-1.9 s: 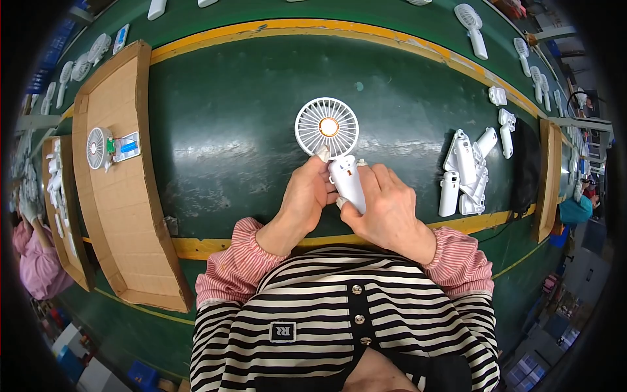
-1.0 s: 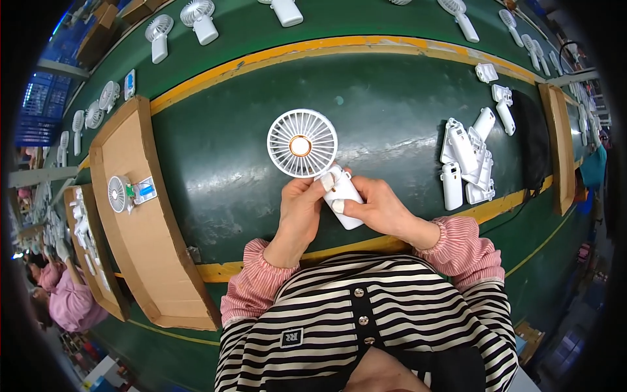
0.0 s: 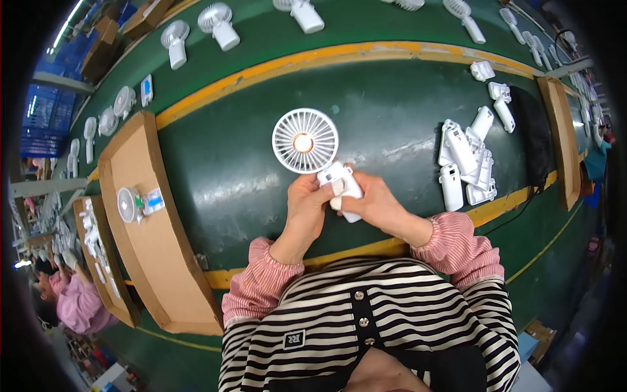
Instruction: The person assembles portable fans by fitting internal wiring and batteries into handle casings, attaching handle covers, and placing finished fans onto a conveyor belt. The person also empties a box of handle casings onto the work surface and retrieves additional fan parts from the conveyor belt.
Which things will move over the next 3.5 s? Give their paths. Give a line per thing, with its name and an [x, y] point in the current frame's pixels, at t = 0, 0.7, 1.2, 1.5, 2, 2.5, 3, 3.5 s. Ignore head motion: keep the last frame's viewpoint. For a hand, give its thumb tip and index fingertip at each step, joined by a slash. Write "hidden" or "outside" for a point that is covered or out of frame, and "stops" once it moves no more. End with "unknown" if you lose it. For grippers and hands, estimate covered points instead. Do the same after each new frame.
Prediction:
white handheld fan with closed handle: [316, 160] [394, 1] outside stops
white fan with open handle and blue battery: [407, 4] [407, 4] [426, 4] [417, 3] [423, 12] [335, 181] [308, 176] [317, 170]
white fan with open handle and blue battery: [131, 98] [131, 98] [131, 98] [131, 98] [138, 89] [145, 85] [82, 161] [124, 196]
left hand: [335, 182]/[335, 161] [328, 153]/[326, 137] [336, 168]/[337, 153] [333, 167]/[333, 153] [192, 71]/[162, 68] [150, 76]/[149, 83] [47, 174]/[50, 165] [88, 148]/[91, 147]
right hand: [337, 201]/[333, 189] [395, 34]/[400, 20] outside/[450, 5] outside/[431, 7] [445, 6]/[435, 4] [336, 183]/[337, 147] [316, 180]/[321, 151] [323, 178]/[326, 149]

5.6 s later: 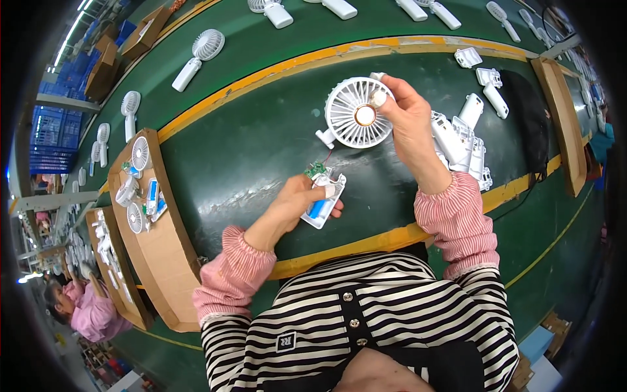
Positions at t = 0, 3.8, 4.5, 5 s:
white fan with open handle and blue battery: [347, 135] [312, 160] stops
left hand: [332, 191]/[335, 189] [303, 164]/[321, 160] [305, 163]/[326, 158] [306, 164]/[323, 163]
right hand: [375, 97]/[375, 77] [337, 170]/[330, 164] [338, 170]/[330, 166] [338, 175]/[329, 169]

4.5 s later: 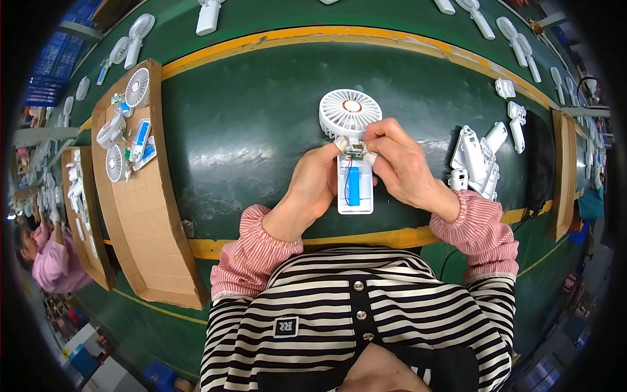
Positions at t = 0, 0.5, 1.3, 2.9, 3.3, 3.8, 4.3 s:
white fan with open handle and blue battery: [353, 142] [352, 142] [351, 143] [347, 140] [343, 140] [335, 134] [349, 141]
left hand: [341, 139]/[363, 141] [340, 141]/[358, 145] [347, 168]/[358, 156] [346, 150]/[355, 151] [349, 154]/[355, 151] [345, 154]/[353, 145] [349, 158]/[357, 156]
right hand: [377, 157]/[373, 151] [375, 162]/[370, 154] [370, 178]/[366, 163] [366, 164]/[362, 157] [369, 170]/[367, 159] [351, 170]/[370, 136] [371, 137]/[390, 120]

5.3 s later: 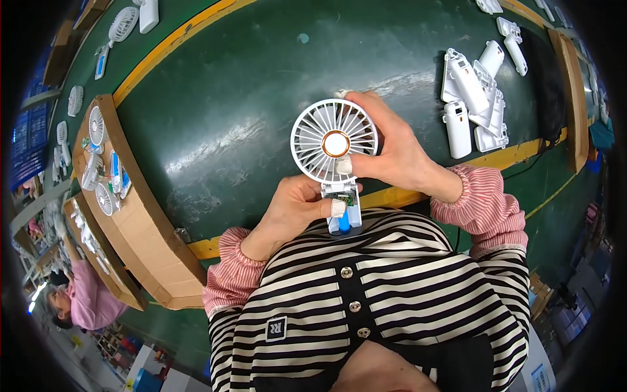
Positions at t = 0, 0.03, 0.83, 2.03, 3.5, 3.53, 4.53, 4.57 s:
white fan with open handle and blue battery: [337, 165] [340, 163] [323, 130] [309, 108] stops
left hand: [344, 205]/[352, 182] [345, 204]/[354, 182] [326, 145]/[337, 144] [302, 116]/[321, 114] [302, 114]/[321, 115] [305, 115]/[324, 115] [319, 127]/[327, 118] [319, 127]/[327, 118]
right hand: [345, 163]/[343, 100] [346, 161]/[345, 99] [332, 120]/[331, 62] [342, 120]/[332, 113] [339, 133]/[326, 116] [341, 133]/[328, 116] [341, 134]/[334, 121] [340, 133]/[334, 122]

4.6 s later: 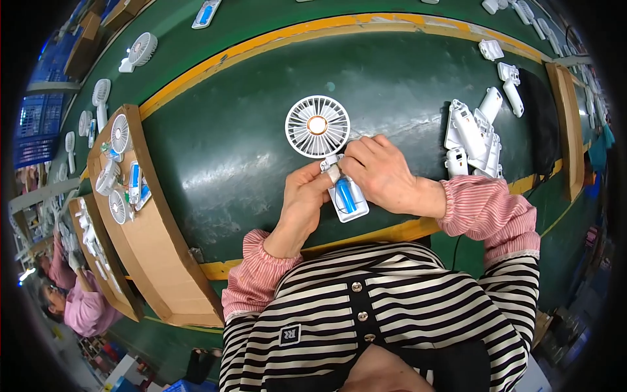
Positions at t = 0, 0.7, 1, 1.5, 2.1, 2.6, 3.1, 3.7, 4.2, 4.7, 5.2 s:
white fan with open handle and blue battery: [326, 153] [329, 155] [310, 143] [301, 144] [301, 140] [308, 138] [322, 144] [326, 141] [332, 138] [328, 140] [344, 173]
white fan with open handle and blue battery: [208, 12] [208, 12] [208, 12] [208, 12] [208, 12] [208, 12] outside outside outside [88, 103] [122, 201]
left hand: [335, 170]/[342, 162] [332, 165]/[341, 162] [326, 157]/[331, 149] [321, 161]/[320, 146] [317, 154]/[320, 143] [321, 153]/[326, 147] [330, 163]/[334, 156] [333, 162]/[338, 153] [338, 158]/[344, 149] [339, 153]/[343, 147] [339, 152]/[332, 124]
right hand: [354, 176]/[350, 166] [355, 174]/[350, 165] [346, 179]/[348, 144] [339, 180]/[343, 137] [354, 174]/[343, 146] [342, 145]/[331, 133] outside outside outside [76, 99]/[77, 68] [121, 110]/[113, 103]

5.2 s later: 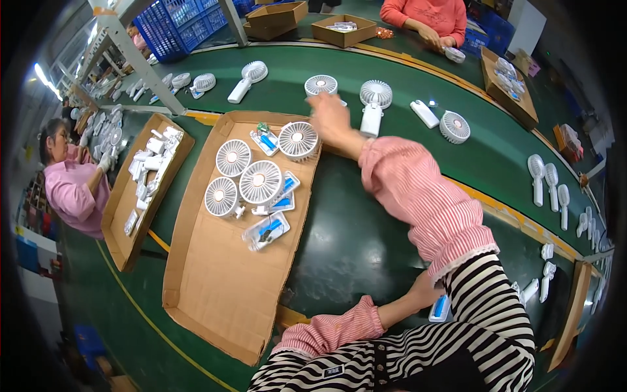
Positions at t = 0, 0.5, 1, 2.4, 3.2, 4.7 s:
white fan with open handle and blue battery: [441, 302] [442, 296] [447, 281] [439, 271] [436, 254] [446, 276]
white fan with open handle and blue battery: [322, 92] [339, 99] [335, 157] [216, 267] stops
white fan with loose white handle: [444, 122] [444, 122] [444, 122] [479, 138] [412, 243] [397, 227]
white plastic handle cover: [502, 325] [502, 325] [502, 325] [502, 325] [502, 325] [498, 269]
left hand: [447, 287]/[452, 266] [446, 286]/[443, 283] [446, 289]/[447, 284] [436, 289]/[439, 285] [425, 268]/[428, 262] [444, 287]/[447, 286]
right hand: [315, 119]/[310, 104] [348, 124]/[345, 117] [310, 165]/[309, 155] [474, 149]/[489, 130] [402, 265]/[432, 215] [492, 288]/[505, 277]

